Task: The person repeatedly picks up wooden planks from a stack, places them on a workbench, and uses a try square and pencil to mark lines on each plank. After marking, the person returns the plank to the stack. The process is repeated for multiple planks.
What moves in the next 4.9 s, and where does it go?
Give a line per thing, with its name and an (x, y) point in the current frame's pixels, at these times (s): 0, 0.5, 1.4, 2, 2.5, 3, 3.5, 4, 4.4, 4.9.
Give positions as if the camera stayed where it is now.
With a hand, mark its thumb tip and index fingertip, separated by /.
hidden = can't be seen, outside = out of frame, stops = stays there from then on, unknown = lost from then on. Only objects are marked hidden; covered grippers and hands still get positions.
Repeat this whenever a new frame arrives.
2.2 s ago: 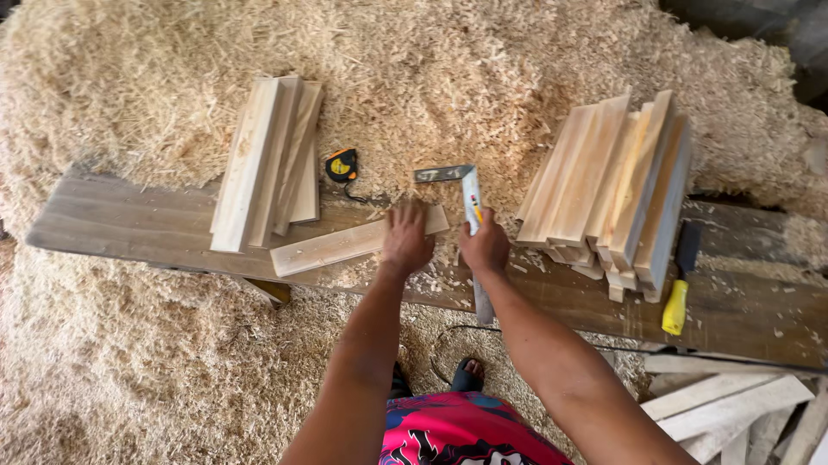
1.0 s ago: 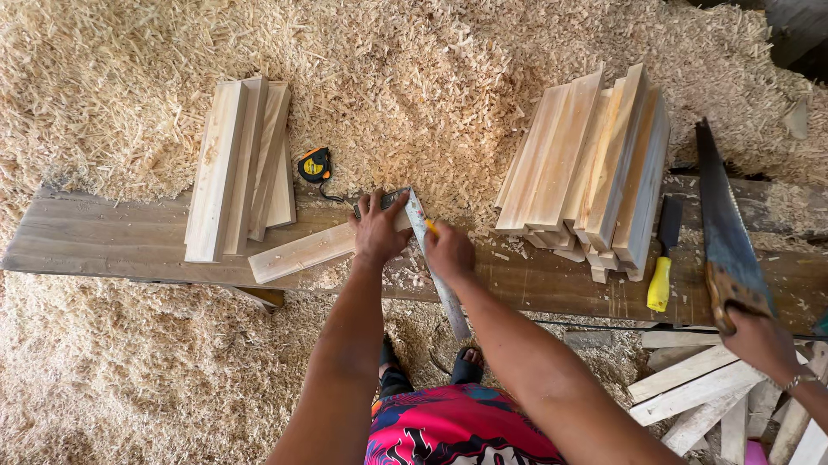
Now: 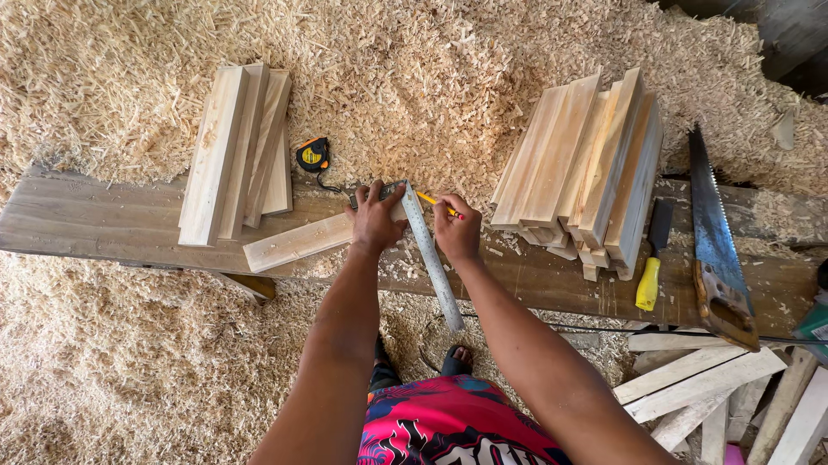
metal try square: (423, 235) (422, 235) (422, 235) (422, 235) (422, 235) (423, 235) (423, 236) (423, 231) (417, 212) (427, 194)
yellow pencil: (437, 203) (436, 205) (447, 221) (450, 218) (437, 209) (443, 217) (456, 212) (431, 211) (412, 214) (421, 197)
left hand: (401, 227)/(405, 186) (401, 227)/(405, 187) (399, 226)/(404, 185) (401, 226)/(404, 185) (403, 227)/(404, 185) (404, 226)/(403, 184) (408, 226)/(405, 184) (409, 229)/(406, 187) (409, 233)/(406, 192) (410, 231)/(389, 177)
right hand: (439, 199)/(437, 196) (436, 201)/(434, 200) (444, 212)/(445, 222) (448, 208)/(449, 218) (435, 206)/(432, 201) (441, 209)/(443, 216) (452, 193)/(456, 209) (424, 212)/(435, 215) (415, 234)/(425, 219) (431, 214)/(438, 206)

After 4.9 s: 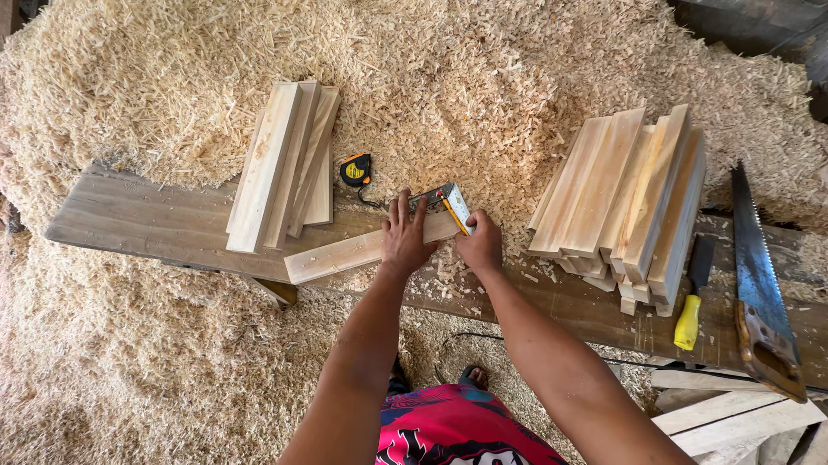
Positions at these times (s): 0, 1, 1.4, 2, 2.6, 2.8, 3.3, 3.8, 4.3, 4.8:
metal try square: (462, 214) (489, 197) (495, 215) stops
yellow pencil: (455, 217) (480, 197) (507, 217) stops
pale wooden plank: (371, 247) (372, 248) (367, 249) (373, 230) (269, 166) (260, 161) (264, 166) (251, 160) stops
pale wooden plank: (657, 189) (657, 189) (657, 189) (657, 189) hidden hidden hidden hidden hidden (636, 192)
left hand: (439, 249)/(422, 194) (439, 250)/(424, 210) (423, 257)/(405, 217) (412, 231)/(395, 197) (330, 143)/(297, 127) (312, 143)/(283, 128) (312, 151)/(287, 139) (384, 139)/(369, 109) (587, 170)/(589, 149) (637, 209)/(616, 189)
right hand: (461, 233)/(469, 226) (469, 223)/(472, 204) (432, 243)/(423, 213) (433, 200)/(398, 191) (330, 145)/(298, 118) (318, 140)/(284, 121) (309, 139)/(286, 133) (393, 134)/(374, 108) (597, 168)/(600, 146) (644, 210)/(641, 200)

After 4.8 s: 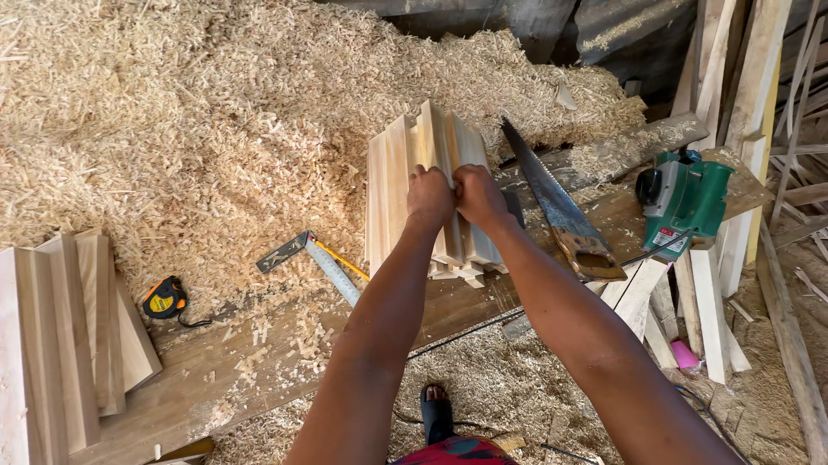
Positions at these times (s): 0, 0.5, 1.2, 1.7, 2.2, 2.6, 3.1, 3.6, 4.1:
yellow pencil: (342, 261) (342, 261) (342, 261) (342, 261) (342, 261) (342, 261) (324, 248) (331, 261) (333, 255)
pale wooden plank: (440, 181) (439, 188) (320, 235) (279, 304) (267, 332) (262, 339) (254, 346) stops
left hand: (457, 189)/(434, 180) (446, 188)/(433, 185) (307, 239)/(312, 223) (297, 319)/(277, 286) (287, 342)/(269, 310) (297, 335)/(281, 305) (328, 267)/(319, 245) (307, 259)/(303, 239) (299, 261)/(299, 243)
right hand: (461, 188)/(455, 181) (446, 195)/(435, 175) (348, 241)/(325, 209) (310, 303)/(287, 273) (291, 334)/(283, 302) (305, 332)/(291, 299) (353, 258)/(350, 244) (359, 270)/(363, 258) (356, 262)/(363, 257)

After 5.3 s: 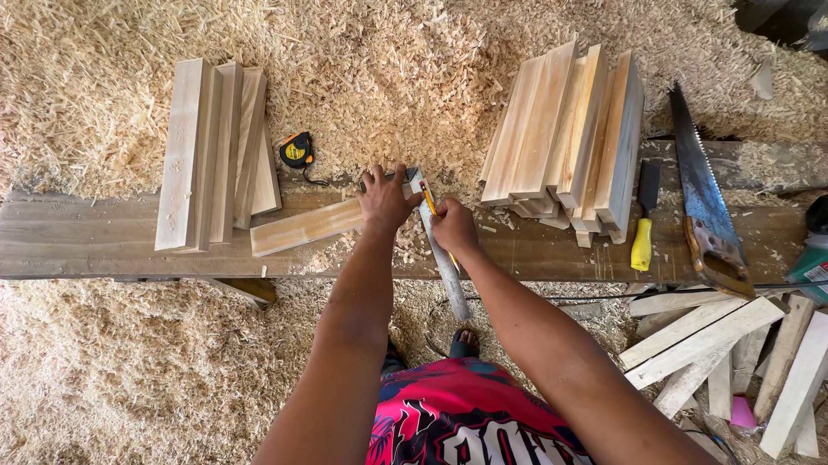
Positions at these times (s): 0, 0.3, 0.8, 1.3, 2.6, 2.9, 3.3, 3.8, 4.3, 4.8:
yellow pencil: (436, 217) (441, 216) (452, 157) (459, 171) (463, 207) (464, 206) (465, 196) (452, 186) stops
right hand: (432, 217)/(440, 216) (440, 212)/(443, 212) (455, 168)/(458, 169) (450, 164)/(448, 163) (453, 200)/(457, 206) (452, 202)/(458, 210) (455, 188)/(458, 196) (442, 184)/(441, 181) stops

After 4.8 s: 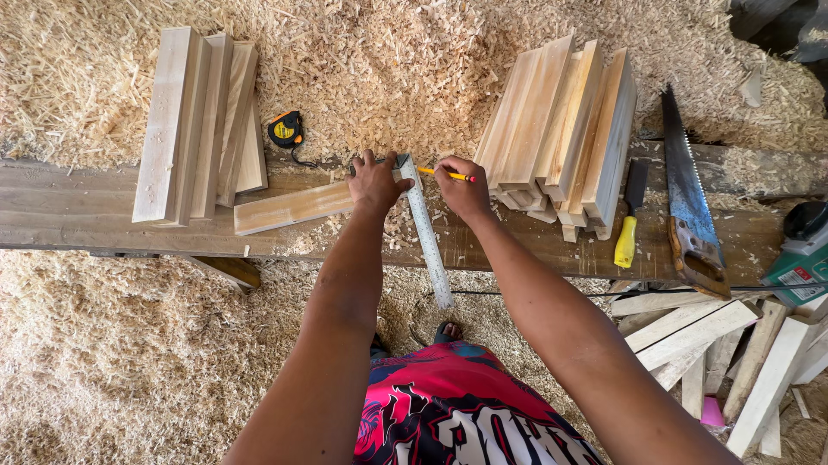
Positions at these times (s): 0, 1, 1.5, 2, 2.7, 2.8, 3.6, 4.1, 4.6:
metal try square: (420, 213) (420, 214) (416, 210) (417, 210) (373, 102) (358, 83) (365, 69) stops
yellow pencil: (446, 174) (458, 185) (438, 194) (433, 216) (418, 92) (416, 70) (399, 110) (398, 103) (398, 103)
left hand: (413, 187)/(394, 154) (414, 188)/(395, 155) (417, 191)/(399, 157) (409, 183)/(400, 164) (355, 130)/(351, 130) (337, 128)/(338, 126) (352, 146)/(343, 135) (361, 152)/(349, 141) (371, 213)/(379, 183)
right hand: (437, 169)/(435, 172) (446, 153)/(440, 165) (428, 137)/(440, 163) (424, 197)/(436, 202) (427, 67)/(434, 82) (434, 43)/(433, 65) (433, 106)/(427, 116) (408, 139)/(406, 142) (392, 210)/(384, 180)

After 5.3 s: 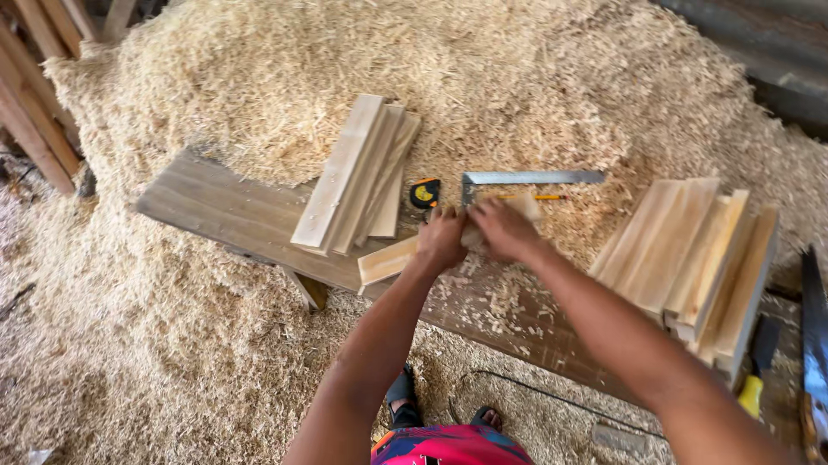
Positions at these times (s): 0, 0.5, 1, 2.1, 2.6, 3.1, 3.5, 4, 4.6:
pale wooden plank: (450, 239) (377, 162) (304, 170) (312, 183) (290, 198) (290, 198) (290, 198) hidden hidden
left hand: (461, 249)/(465, 215) (405, 164)/(397, 139) (347, 157)/(335, 151) (362, 178)/(346, 174) (351, 154)/(344, 125) (503, 177)/(511, 158) (633, 237)/(647, 223) (698, 274)/(691, 264) (683, 280)/(685, 273)
right hand: (493, 242)/(471, 210) (427, 141)/(393, 125) (358, 147)/(330, 132) (344, 166)/(339, 161) (348, 147)/(343, 130) (511, 174)/(513, 162) (644, 237)/(651, 227) (694, 267)/(716, 264) (680, 268)/(705, 279)

